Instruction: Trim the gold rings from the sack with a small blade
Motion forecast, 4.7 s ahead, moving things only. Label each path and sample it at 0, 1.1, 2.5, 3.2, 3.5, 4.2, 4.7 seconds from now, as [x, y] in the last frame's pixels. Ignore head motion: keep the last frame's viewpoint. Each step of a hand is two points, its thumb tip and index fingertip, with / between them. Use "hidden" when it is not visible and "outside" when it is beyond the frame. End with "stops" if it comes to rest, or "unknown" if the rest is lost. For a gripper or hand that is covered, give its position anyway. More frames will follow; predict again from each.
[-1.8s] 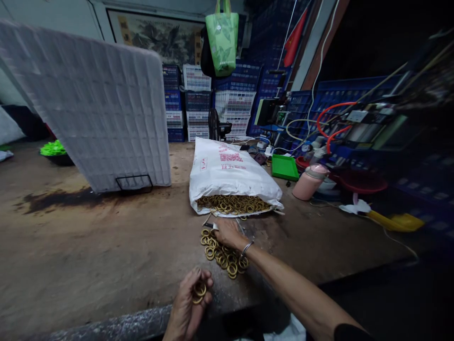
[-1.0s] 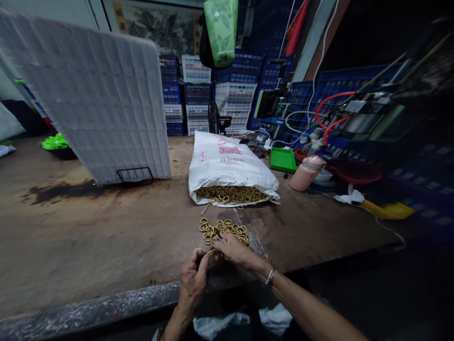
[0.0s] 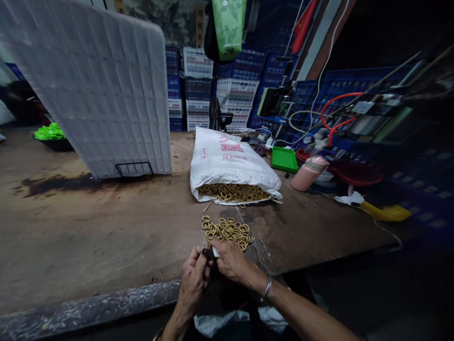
small blade with white-wrapped handle: [212, 252] [206, 212] [216, 238] [215, 241] [214, 240] [209, 253] [208, 254]
gold ring: hidden hidden [207, 251] [205, 253] [204, 253] [198, 254] [199, 258]
left hand: [207, 250]/[206, 255] [193, 254]/[196, 251] [207, 253]/[207, 259] [205, 252]/[205, 262] [202, 253]/[203, 260] [202, 254]/[202, 259] [204, 259]/[203, 271]
right hand: [221, 258]/[211, 254] [208, 216]/[209, 215] [208, 242]/[212, 256] [205, 243]/[211, 252] [205, 242]/[210, 252] [219, 261]/[209, 259] [217, 256]/[211, 255]

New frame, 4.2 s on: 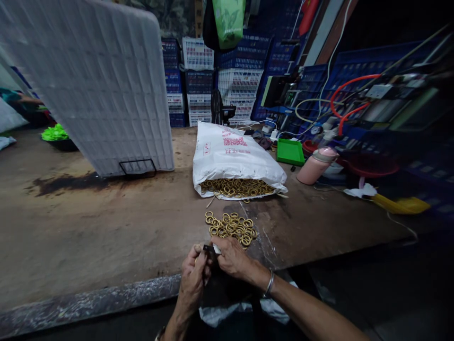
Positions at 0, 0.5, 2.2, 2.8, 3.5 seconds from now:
small blade with white-wrapped handle: [213, 248] [211, 249] [224, 231] [248, 257] [255, 271]
gold ring: hidden hidden [216, 244] [235, 270] [254, 274]
left hand: [206, 249]/[206, 254] [207, 254]/[207, 265] unknown
right hand: [222, 256]/[213, 253] [221, 251]/[215, 249] [221, 246]/[217, 241] [239, 260]/[245, 268] [261, 278]/[252, 272]

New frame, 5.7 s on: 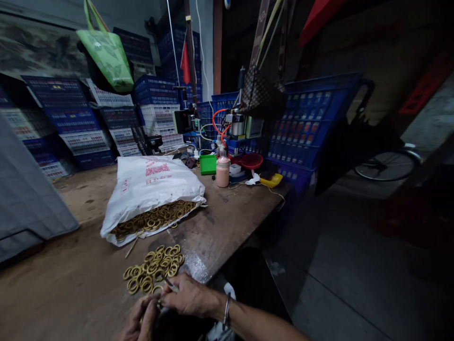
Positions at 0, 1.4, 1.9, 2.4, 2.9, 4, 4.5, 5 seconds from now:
small blade with white-wrapped handle: [171, 285] [177, 286] [176, 296] [173, 292] [172, 269] [174, 279] [176, 275] [171, 297]
left hand: [159, 301]/[158, 294] [167, 303]/[172, 318] [171, 292]/[171, 299] [166, 306]/[169, 319] [150, 307]/[155, 311] [165, 296]/[166, 300] [160, 297]/[162, 302] [160, 297]/[162, 301]
right hand: [167, 301]/[167, 302] [168, 294]/[173, 303] [184, 300]/[174, 298] [186, 292]/[176, 287] [177, 272]/[175, 266] [163, 287]/[169, 292] [169, 279]/[172, 291] [180, 300]/[170, 298]

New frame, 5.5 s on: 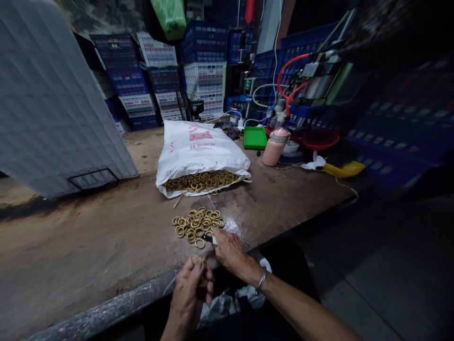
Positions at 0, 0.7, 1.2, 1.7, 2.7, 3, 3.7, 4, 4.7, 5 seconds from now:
small blade with white-wrapped handle: [211, 240] [210, 234] [212, 244] [214, 242] [217, 245] [212, 252] [211, 255] [211, 247] [199, 232] [202, 232]
handful of gold rings: hidden [191, 275] hidden hidden hidden hidden hidden [208, 285] hidden hidden
gold ring: hidden hidden [200, 250] [201, 249] [205, 251] [204, 253] [202, 258] [218, 273] hidden hidden
left hand: [202, 261]/[206, 271] [193, 255]/[195, 259] [198, 247]/[198, 249] [202, 247]/[202, 256] [206, 252]/[206, 259] [205, 254]/[207, 262] [204, 257]/[205, 267] [218, 277]/[218, 291] [209, 278]/[205, 279] [210, 279]/[209, 280]
right hand: [220, 244]/[213, 239] [213, 238]/[211, 233] [204, 246]/[207, 247] [203, 243]/[207, 247] [214, 249]/[211, 252] [219, 260]/[210, 255] [220, 261]/[209, 256] [221, 251]/[214, 246] [206, 236]/[202, 229] [208, 235]/[203, 229]

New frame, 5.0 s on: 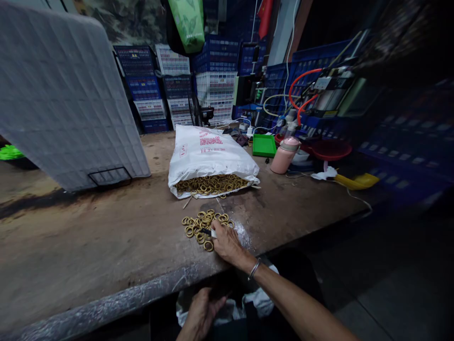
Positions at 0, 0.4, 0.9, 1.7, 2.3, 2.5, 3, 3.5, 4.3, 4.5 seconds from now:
small blade with white-wrapped handle: [211, 233] [225, 245] [226, 247] [215, 258] [216, 246] [214, 244] [208, 245] [215, 255] [219, 244] [217, 247]
gold ring: hidden [215, 249] [215, 254] [205, 256] [210, 261] [206, 260] [196, 273] hidden hidden hidden
gold ring: [209, 245] [209, 245] [209, 245] [209, 245] [209, 245] [209, 245] [209, 252] [206, 255] [208, 251] [206, 250]
left hand: [217, 280]/[215, 282] [208, 262]/[204, 256] [219, 257]/[220, 261] [210, 254]/[210, 258] [211, 262]/[211, 271] [206, 261]/[210, 265] [197, 256]/[199, 260] [207, 253]/[205, 253] [208, 252]/[209, 264] [207, 252]/[209, 263]
right hand: [217, 237]/[212, 230] [221, 248]/[218, 246] [216, 246]/[219, 254] [224, 265]/[214, 257] [226, 253]/[219, 246] [221, 250]/[216, 243] [216, 249]/[210, 243] [217, 257]/[211, 254] [210, 243]/[211, 253] [208, 247]/[209, 254]

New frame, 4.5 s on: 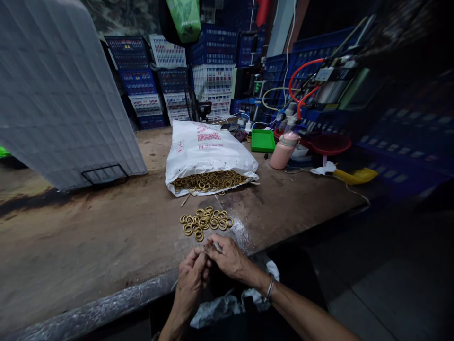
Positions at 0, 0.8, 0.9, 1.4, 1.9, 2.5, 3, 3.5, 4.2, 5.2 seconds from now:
small blade with white-wrapped handle: [216, 245] [209, 254] [209, 255] [207, 252] [199, 237] [206, 239] [211, 234] [209, 232] [206, 236] [204, 241]
gold ring: [205, 249] [200, 256] [200, 256] [200, 259] hidden hidden hidden hidden hidden hidden
left hand: [206, 250]/[208, 262] [205, 252]/[205, 258] [205, 253]/[204, 259] [203, 259]/[204, 267] [191, 259]/[195, 262] [192, 247]/[194, 250] [197, 240]/[200, 251] unknown
right hand: [206, 245]/[208, 252] [217, 260]/[209, 252] [216, 260]/[209, 253] [219, 255]/[212, 248] [205, 240]/[201, 232] [207, 244]/[199, 241] [199, 235]/[204, 245] [197, 236]/[203, 241] [208, 241]/[201, 241] [214, 247]/[203, 244]

